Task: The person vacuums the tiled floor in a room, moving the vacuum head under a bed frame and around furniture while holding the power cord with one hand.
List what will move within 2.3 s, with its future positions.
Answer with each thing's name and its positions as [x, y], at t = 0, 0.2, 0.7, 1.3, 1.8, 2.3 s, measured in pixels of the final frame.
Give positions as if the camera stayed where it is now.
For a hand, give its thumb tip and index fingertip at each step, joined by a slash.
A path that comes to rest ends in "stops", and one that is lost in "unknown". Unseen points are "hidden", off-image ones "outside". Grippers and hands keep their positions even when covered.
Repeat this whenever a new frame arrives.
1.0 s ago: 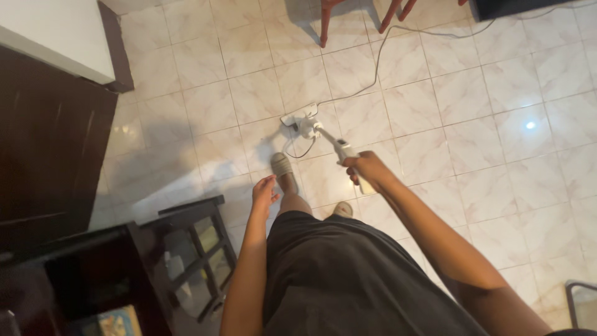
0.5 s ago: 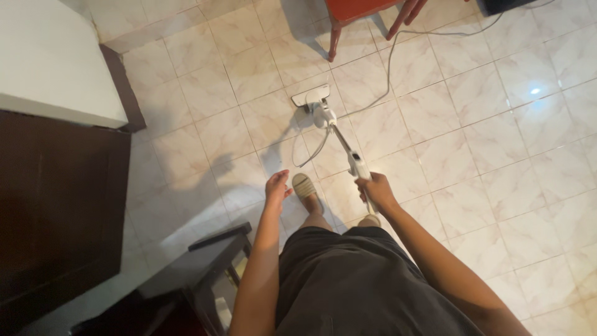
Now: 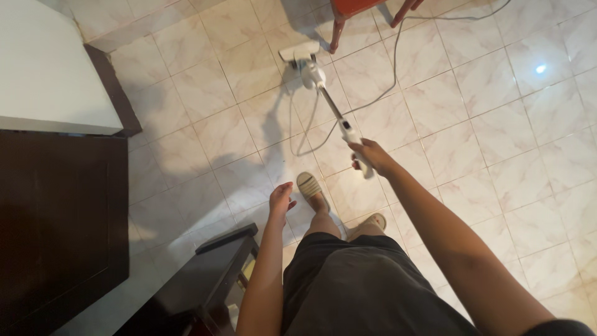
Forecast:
white stick vacuum cleaner: [322, 90] [320, 76] [383, 106] [432, 94] [404, 74] [394, 68]
grey power cord: [382, 96] [382, 96] [382, 96] [400, 79] [391, 81] [382, 74]
left hand: [290, 187]/[292, 184] [287, 188]/[288, 186] [342, 170]/[341, 170] [406, 130]/[404, 132] [391, 112]/[385, 114] [417, 78]/[409, 87]
right hand: [349, 146]/[351, 149] [337, 134]/[343, 136] [420, 165]/[424, 164] [511, 138]/[500, 136] [534, 98]/[517, 100] [575, 27]/[539, 25]

